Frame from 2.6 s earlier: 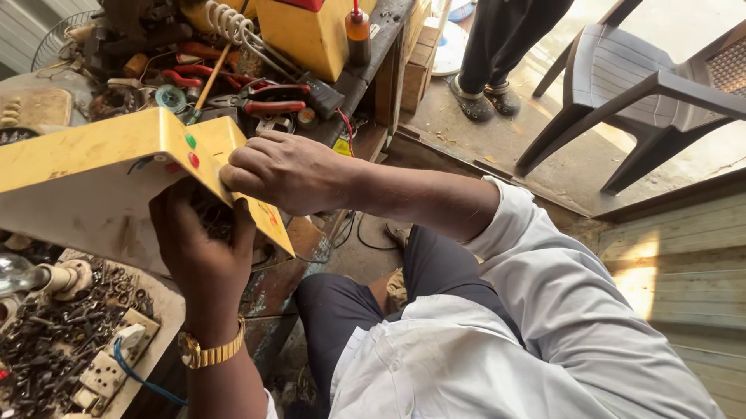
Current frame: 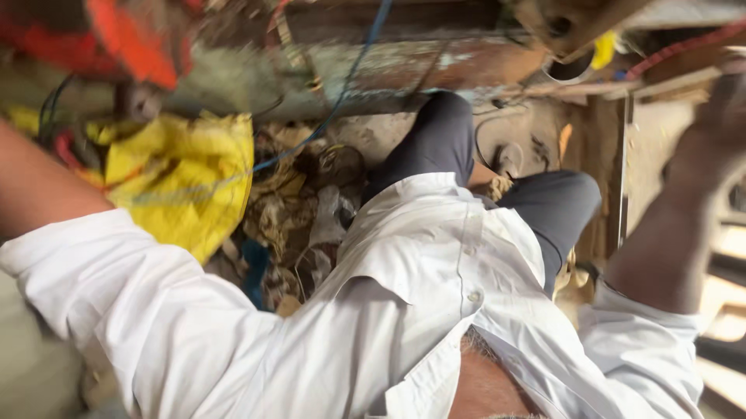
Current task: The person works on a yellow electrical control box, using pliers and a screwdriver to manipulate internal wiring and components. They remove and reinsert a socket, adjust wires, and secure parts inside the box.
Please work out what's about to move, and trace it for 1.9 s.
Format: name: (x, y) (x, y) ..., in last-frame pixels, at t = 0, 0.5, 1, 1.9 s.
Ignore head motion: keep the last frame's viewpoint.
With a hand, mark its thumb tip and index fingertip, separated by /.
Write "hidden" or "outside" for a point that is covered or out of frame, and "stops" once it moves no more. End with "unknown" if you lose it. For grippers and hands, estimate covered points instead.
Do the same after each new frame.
black smartphone with orange edge: hidden hidden (225, 182) (540, 117)
right hand: (702, 83)/(723, 55) (556, 136)/(615, 95) (363, 220)/(358, 101) (582, 136)/(549, 41)

